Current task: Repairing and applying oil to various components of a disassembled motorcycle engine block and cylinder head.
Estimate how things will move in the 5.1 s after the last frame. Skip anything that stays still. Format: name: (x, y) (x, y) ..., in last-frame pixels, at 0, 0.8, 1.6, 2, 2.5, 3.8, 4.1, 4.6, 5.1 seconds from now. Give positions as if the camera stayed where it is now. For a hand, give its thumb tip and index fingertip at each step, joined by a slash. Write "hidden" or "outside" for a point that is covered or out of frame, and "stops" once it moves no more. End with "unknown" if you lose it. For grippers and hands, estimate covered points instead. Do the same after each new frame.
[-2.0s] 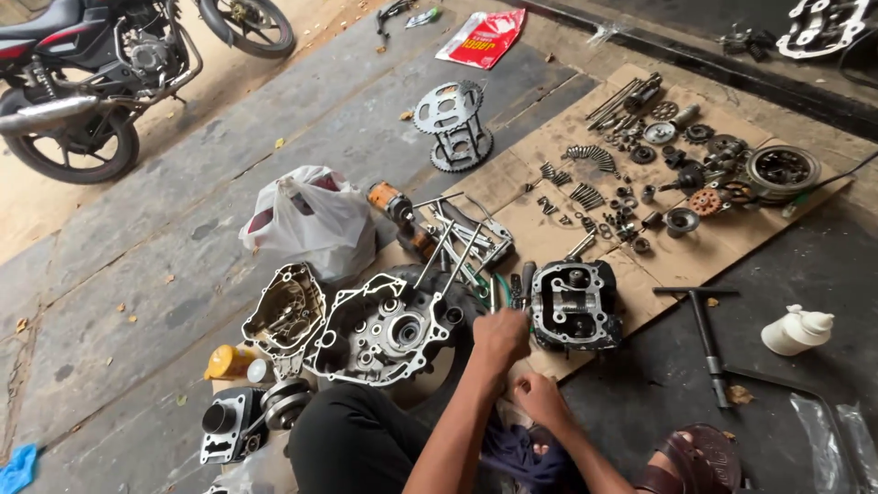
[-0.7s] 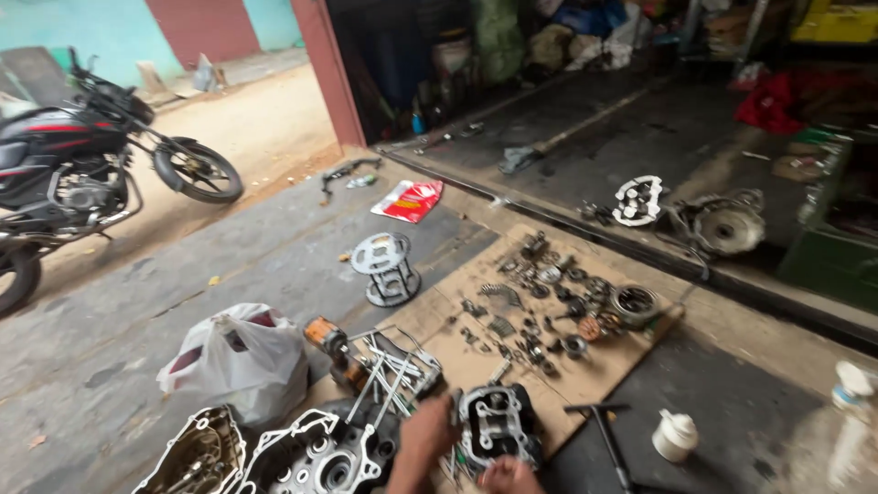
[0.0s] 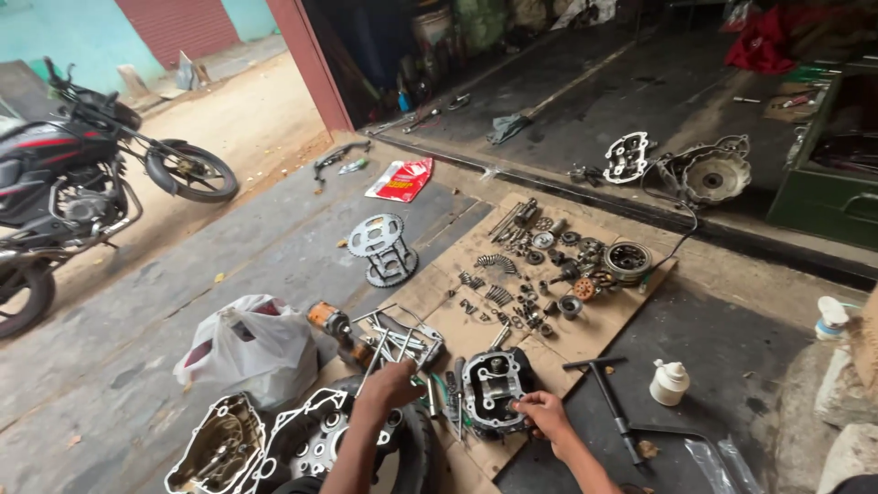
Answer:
left hand: (421, 391)/(410, 376) (434, 397)/(423, 387) (441, 395)/(428, 389) (448, 403)/(440, 394) (466, 416)/(456, 401) (498, 436)/(511, 408) (488, 434)/(506, 406) (501, 435)/(507, 409) (517, 439)/(507, 407)
right hand: (512, 404)/(519, 404) (506, 413)/(515, 404) (511, 423)/(509, 405) (515, 414)/(516, 403) (510, 421)/(518, 408) (530, 455)/(536, 458) (530, 466)/(538, 468) (528, 458)/(540, 465) (551, 432)/(562, 446)

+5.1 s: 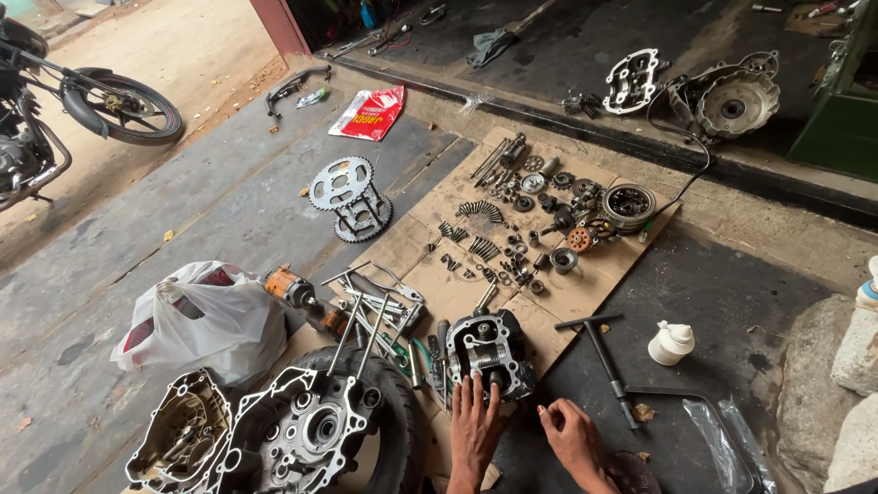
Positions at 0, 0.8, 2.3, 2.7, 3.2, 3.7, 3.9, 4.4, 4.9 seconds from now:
black and silver cylinder head: (488, 357) (488, 357) (497, 355) (510, 350) (489, 342) (483, 332) (482, 331) (485, 335) (494, 333)
T-handle valve spring compressor clamp: (619, 390) (619, 390) (599, 356) (617, 341) (581, 340) (523, 266) (512, 259) (494, 258) (489, 261)
left hand: (504, 414)/(493, 382) (504, 408)/(496, 382) (516, 385)/(509, 343) (515, 361)/(493, 326) (487, 332)/(475, 311) (480, 313)/(468, 295) (476, 312)/(463, 289) (481, 317)/(469, 295) (497, 333)/(476, 300)
right hand: (540, 407)/(552, 420) (557, 402)/(566, 410) (589, 342)/(605, 343) (603, 320)/(619, 322) (571, 324)/(586, 327) (509, 254)/(525, 259) (499, 244)/(517, 250) (481, 245)/(496, 251) (480, 254)/(490, 263)

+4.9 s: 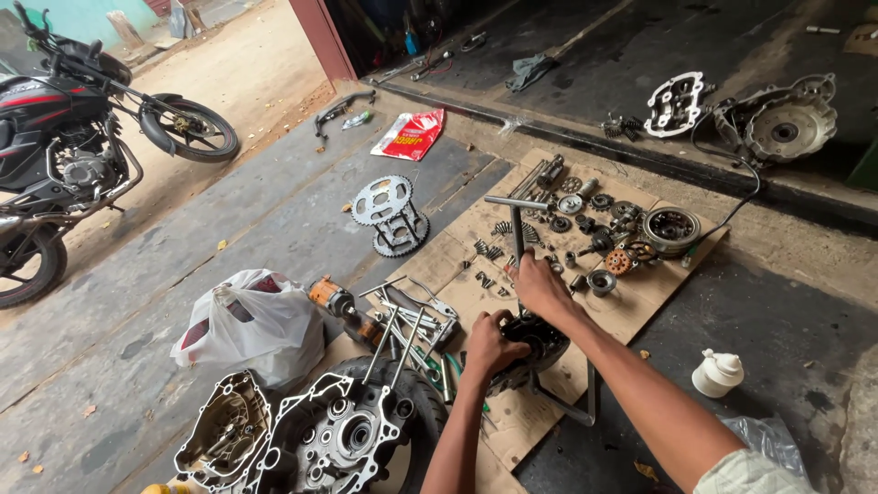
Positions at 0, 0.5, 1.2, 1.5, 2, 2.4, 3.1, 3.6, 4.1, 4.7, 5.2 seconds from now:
T-handle valve spring compressor clamp: (521, 277) (530, 278) (596, 324) (599, 329) (592, 331) (587, 327) (591, 330) (582, 332) (566, 313) (538, 286) (530, 284)
left hand: (527, 350)/(507, 316) (534, 354)/(515, 321) (528, 349)/(509, 317) (528, 347)/(509, 316) (527, 350)/(507, 317) (527, 350)/(507, 316) (529, 352)/(507, 317) (530, 349)/(510, 318) (531, 345)/(511, 311) (532, 347)/(513, 317) (540, 362)/(521, 324)
right hand: (513, 269)/(523, 279) (513, 273)/(528, 278) (588, 314)/(599, 314) (596, 318)/(611, 322) (587, 321)/(599, 322) (585, 320)/(589, 321) (588, 319)/(596, 321) (578, 324)/(581, 324) (566, 301)/(558, 303) (533, 271)/(533, 279) (528, 272)/(528, 277)

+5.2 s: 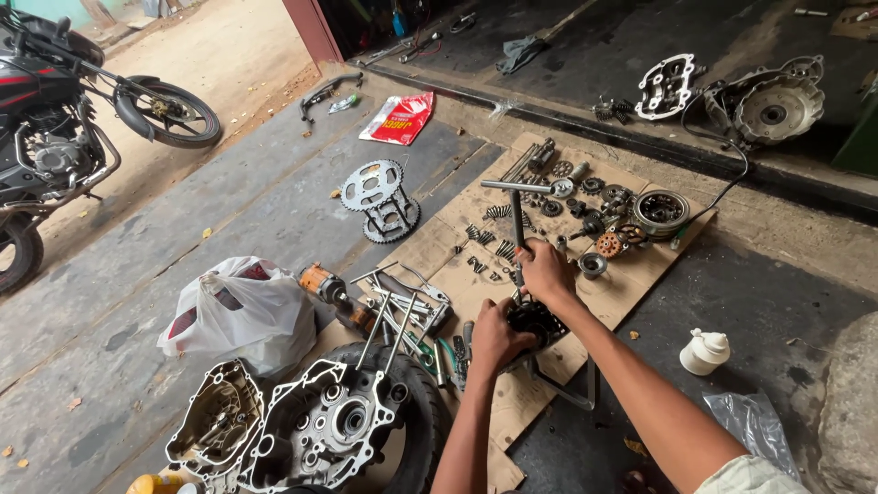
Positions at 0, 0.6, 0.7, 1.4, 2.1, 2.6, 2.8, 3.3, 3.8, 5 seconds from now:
black and silver cylinder head: (525, 333) (532, 358) (529, 369) (530, 383) (518, 341) (519, 353) stops
T-handle valve spring compressor clamp: (521, 261) (536, 288) (544, 305) (574, 356) (559, 326) (551, 340) (548, 341) (548, 343) stops
left hand: (531, 338)/(513, 301) (549, 374)/(528, 325) (555, 385)/(532, 335) (574, 400)/(555, 370) (556, 378)/(542, 341) (552, 402)/(541, 355) (548, 405)/(538, 357) (551, 397)/(534, 359) (548, 401)/(531, 357) (551, 391)/(530, 356)
right hand: (519, 249)/(519, 254) (532, 277)/(532, 282) (538, 290)/(538, 294) (573, 345)/(571, 335) (559, 317)/(557, 311) (554, 329)/(557, 325) (551, 337)/(555, 328) (552, 330)/(563, 285) (556, 304)/(544, 287) (582, 300)/(539, 283)

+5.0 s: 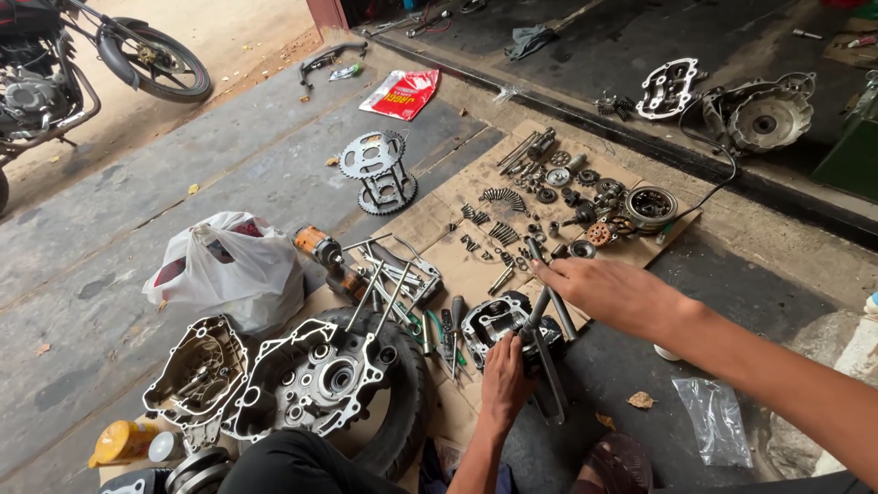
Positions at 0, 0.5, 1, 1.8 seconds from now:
left hand: (534, 370)/(517, 335) (533, 368)/(518, 336) (533, 372)/(517, 335) (515, 367)/(506, 334)
right hand: (577, 279)/(537, 260) (566, 284)/(534, 268) (557, 284)/(541, 271) (580, 314)/(550, 292)

